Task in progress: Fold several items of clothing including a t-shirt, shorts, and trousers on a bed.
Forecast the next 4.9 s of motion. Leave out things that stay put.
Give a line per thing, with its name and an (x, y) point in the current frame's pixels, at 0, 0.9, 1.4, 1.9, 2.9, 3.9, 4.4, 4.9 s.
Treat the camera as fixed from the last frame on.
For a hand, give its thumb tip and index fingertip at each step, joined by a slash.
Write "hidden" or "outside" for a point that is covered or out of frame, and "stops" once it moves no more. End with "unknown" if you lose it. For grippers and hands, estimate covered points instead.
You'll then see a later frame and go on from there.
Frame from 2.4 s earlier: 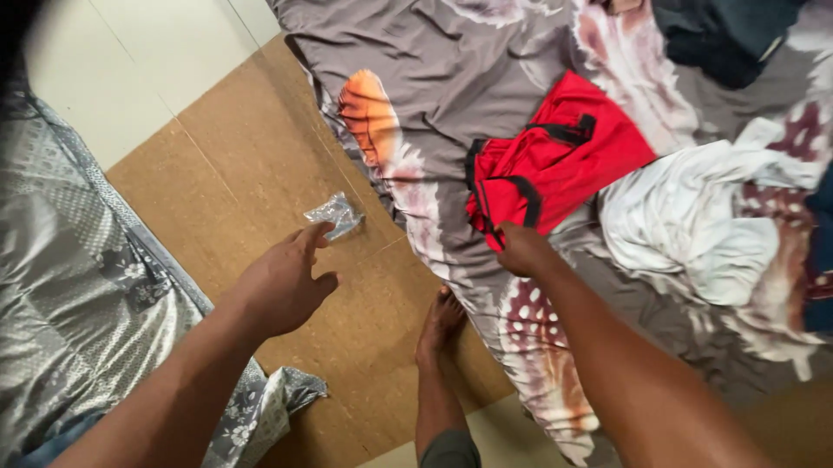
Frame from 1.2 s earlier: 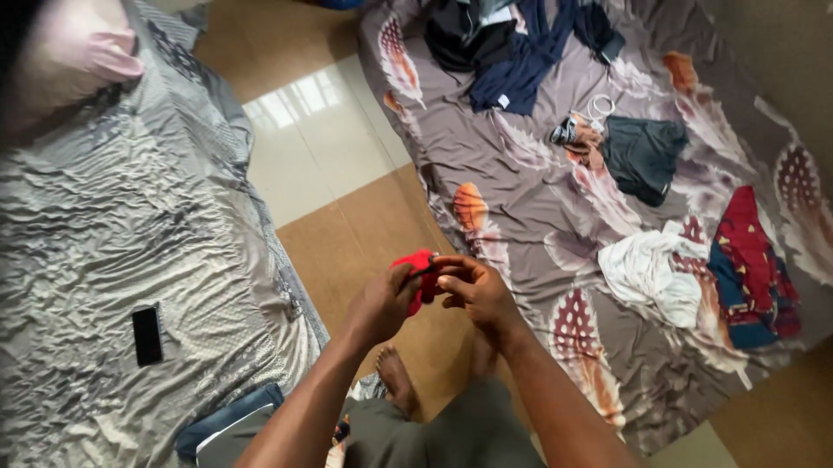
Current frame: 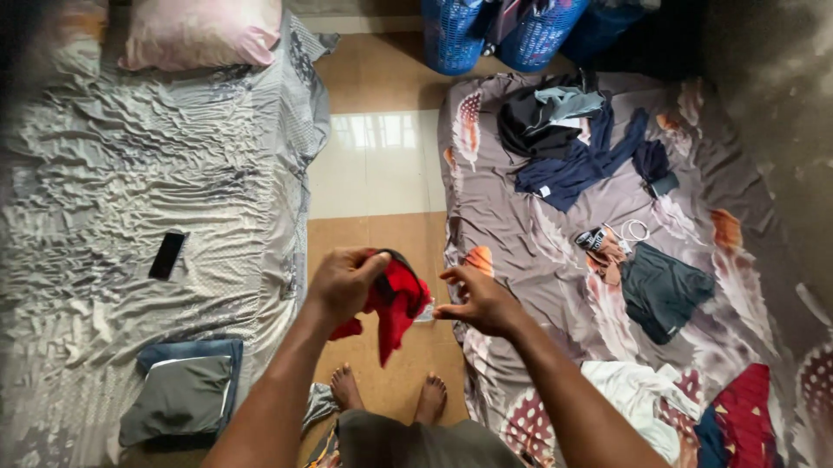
red shorts with black waistband: (393, 296) (420, 305) (436, 303) (426, 290) (428, 328) (424, 302) (423, 314) (410, 307)
left hand: (383, 256)/(390, 269) (349, 253)/(360, 263) (363, 277)/(364, 286) (362, 263)/(361, 277) (420, 276)/(428, 282) (409, 299)/(396, 254) (422, 288)/(438, 268) (398, 279)/(414, 262)
right hand: (437, 312)/(443, 282) (500, 274)/(491, 278) (512, 251)/(504, 260) (508, 252)/(501, 261) (430, 276)/(431, 283) (449, 287)/(443, 280) (443, 297)/(447, 289) (444, 315)/(437, 298)

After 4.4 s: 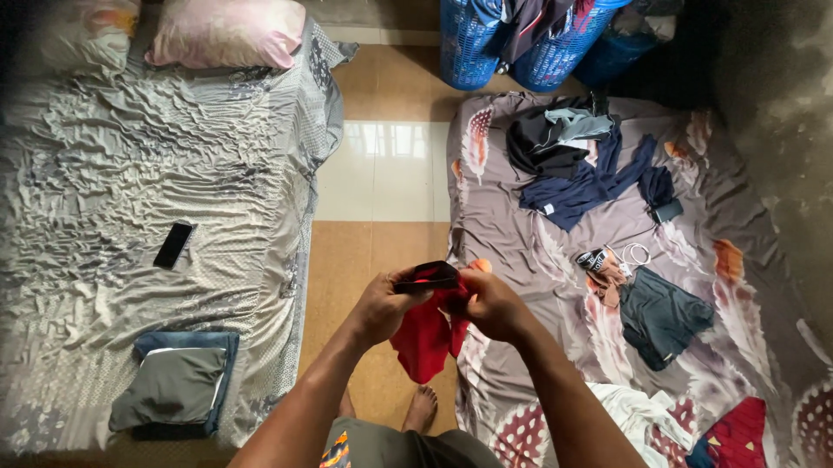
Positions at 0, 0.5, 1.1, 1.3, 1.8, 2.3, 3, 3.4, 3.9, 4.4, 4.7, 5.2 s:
red shorts with black waistband: (427, 320) (414, 312) (412, 299) (412, 297) (416, 292) (422, 278) (432, 298) (428, 298) (432, 304) (431, 311) (421, 318) (441, 309)
left hand: (427, 294)/(444, 274) (405, 284)/(421, 268) (395, 276)/(408, 263) (391, 274)/(404, 260) (388, 268)/(401, 252) (389, 248)/(398, 233) (414, 240)/(413, 234) (436, 243)/(425, 216) (385, 292)/(392, 288) (385, 267)/(399, 269) (376, 264)/(391, 269) (385, 287)/(403, 294)
right hand: (447, 304)/(452, 296) (448, 322)/(441, 305) (454, 331)/(432, 323) (458, 314)/(446, 307) (488, 279)/(483, 271) (496, 272)/(491, 262) (446, 308)/(443, 300) (433, 303)/(427, 311) (486, 271)/(470, 288) (500, 285)/(473, 290) (484, 291)/(464, 293) (490, 280)/(475, 275)

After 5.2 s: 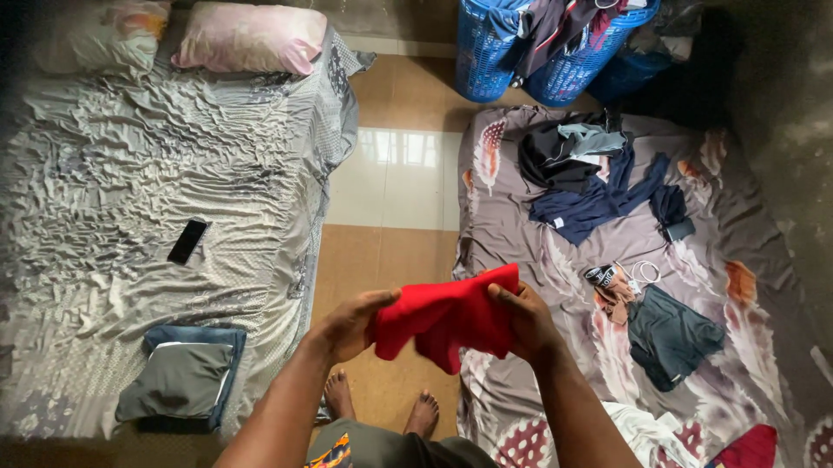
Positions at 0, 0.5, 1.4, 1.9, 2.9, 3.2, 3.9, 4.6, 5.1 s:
red shorts with black waistband: (448, 316) (438, 302) (456, 289) (442, 302) (414, 309) (407, 308) (452, 309) (455, 314) (448, 292)
left hand: (393, 293)/(410, 300) (384, 280)/(381, 248) (397, 298)/(401, 290) (394, 280)/(410, 285) (383, 293)/(404, 294) (382, 296)/(406, 294) (373, 276)/(422, 280) (409, 298)/(408, 290) (403, 276)/(408, 275)
right hand: (496, 288)/(481, 283) (490, 298)/(479, 285) (511, 276)/(502, 265) (517, 259)/(506, 255) (488, 271)/(485, 246) (471, 311)/(456, 304) (504, 288)/(489, 273) (504, 283)/(491, 284) (506, 290)/(496, 283)

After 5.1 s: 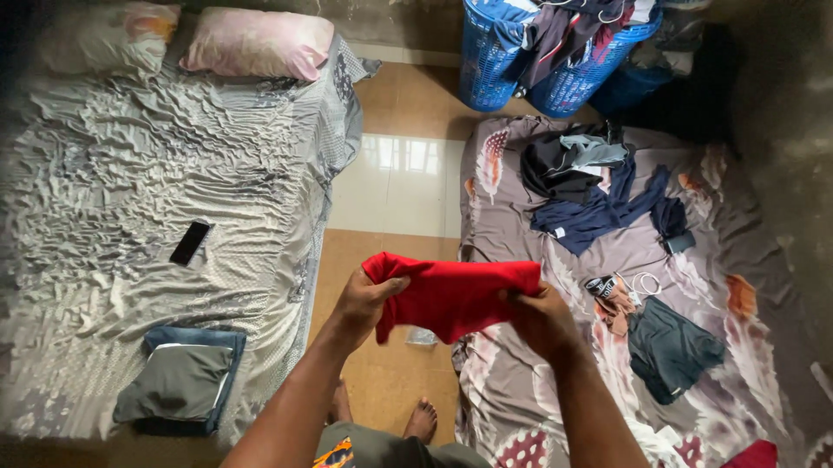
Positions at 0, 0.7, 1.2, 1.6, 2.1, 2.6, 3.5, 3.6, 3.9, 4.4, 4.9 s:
red shorts with black waistband: (449, 295) (449, 329) (432, 363) (432, 358) (427, 343) (456, 301) (407, 285) (404, 280) (404, 280) (451, 296) (438, 298)
left hand: (404, 279)/(409, 277) (405, 285)/(421, 285) (410, 291)/(438, 304) (410, 316)/(428, 318) (411, 306)/(424, 312) (424, 290)/(443, 292) (371, 268)/(412, 265) (368, 263)/(408, 258) (392, 281)/(404, 278) (416, 296)/(436, 282) (390, 311)/(407, 283)
right hand: (507, 295)/(497, 287) (476, 315)/(472, 299) (455, 316)/(438, 296) (456, 299)/(449, 274) (464, 330)/(458, 307) (452, 285)/(452, 266) (434, 304)/(424, 281) (422, 311)/(420, 301) (427, 311)/(424, 307) (508, 281)/(462, 280) (500, 289)/(479, 292)

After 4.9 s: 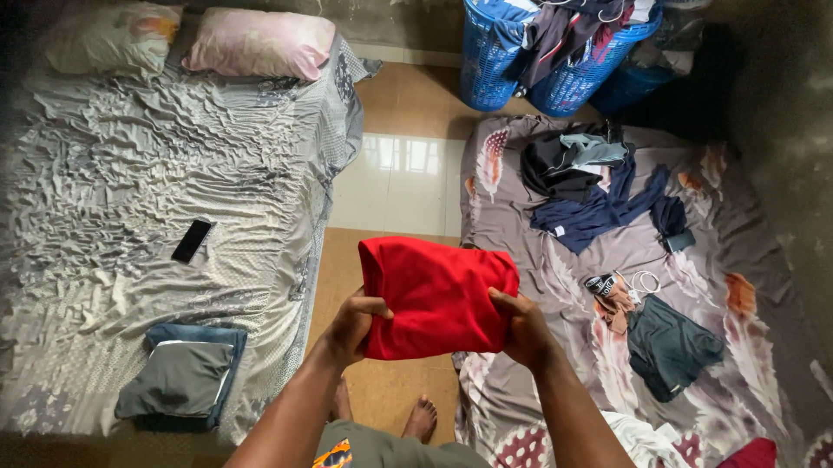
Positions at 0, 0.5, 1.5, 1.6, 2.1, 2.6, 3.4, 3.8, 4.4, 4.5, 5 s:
red shorts with black waistband: (436, 299) (446, 304) (442, 295) (435, 298) (440, 304) (424, 295) (312, 290) (257, 296) (244, 358) (236, 378) outside
left hand: (389, 312)/(405, 284) (396, 289)/(409, 279) (386, 276)/(407, 279) (387, 279)/(408, 280) (386, 294)/(394, 283) (372, 280)/(382, 270) (302, 281)/(312, 265) (283, 282)/(292, 267) (267, 310)/(284, 303) (262, 321)/(279, 312) (228, 395)/(248, 380)
right hand: (498, 289)/(477, 293) (509, 287)/(490, 286) (511, 293)/(485, 286) (502, 297)/(478, 289) (495, 288)/(486, 279) (482, 279)/(478, 276) (414, 272)/(411, 260) (382, 285)/(381, 263) (374, 339)/(379, 317) (370, 351)/(376, 330) (354, 424)/(357, 393)

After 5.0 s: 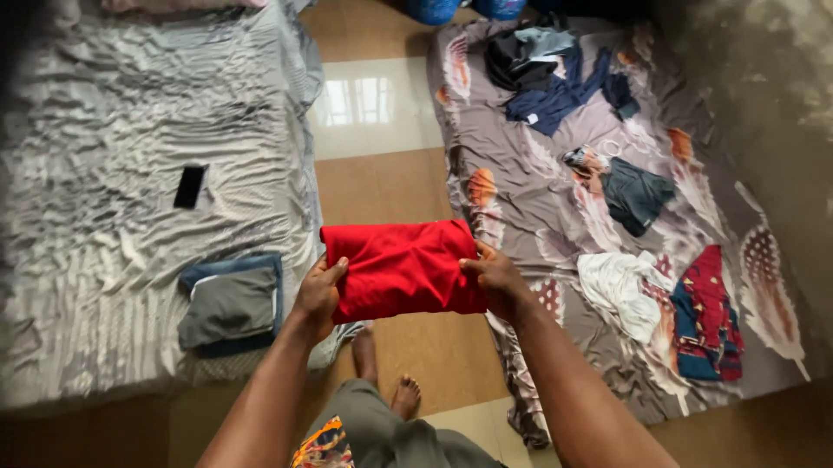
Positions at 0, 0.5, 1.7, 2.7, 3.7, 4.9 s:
red shorts with black waistband: (401, 270) (301, 278) (207, 300) (215, 325) (229, 262) hidden
left hand: (345, 259)/(355, 248) (263, 281)/(277, 270) (180, 325)/(189, 318) (215, 361)/(194, 322) (275, 195)/(255, 157) (331, 74)/(325, 42)
right hand: (459, 262)/(452, 242) (380, 260)/(372, 240) (262, 310)/(258, 295) (258, 355)/(251, 316) (362, 190)/(366, 171) (416, 99)/(429, 80)

